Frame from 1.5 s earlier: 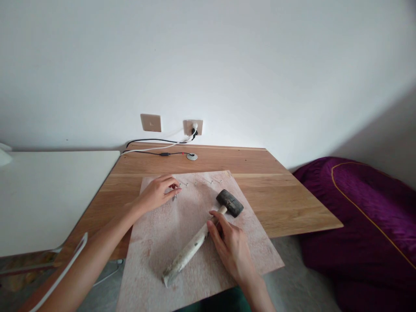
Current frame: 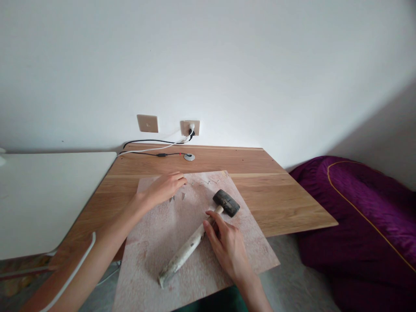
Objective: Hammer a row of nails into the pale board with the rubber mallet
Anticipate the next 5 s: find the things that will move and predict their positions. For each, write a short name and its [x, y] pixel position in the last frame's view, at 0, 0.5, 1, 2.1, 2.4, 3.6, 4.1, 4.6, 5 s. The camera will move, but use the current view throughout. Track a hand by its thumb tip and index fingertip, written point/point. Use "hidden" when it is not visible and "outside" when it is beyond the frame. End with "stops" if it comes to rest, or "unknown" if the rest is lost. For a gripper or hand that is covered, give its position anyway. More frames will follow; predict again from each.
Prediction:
left hand: [182, 184]/[184, 188] [186, 187]/[181, 190] [193, 182]/[200, 186] [191, 184]/[192, 188] [193, 184]/[189, 186] [200, 182]/[201, 185] [200, 189]/[194, 190] [208, 180]/[208, 185] [211, 178]/[209, 180]

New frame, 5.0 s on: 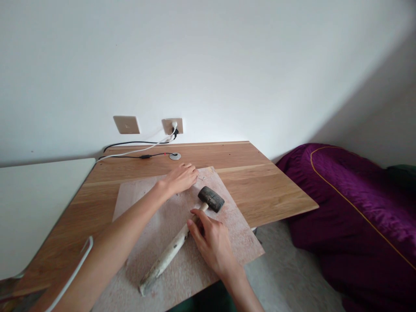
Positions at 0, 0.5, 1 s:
small metal nail: [194, 179] [177, 193] hidden
left hand: [196, 177]/[194, 178] [196, 179]/[198, 177] [207, 174]/[204, 175]

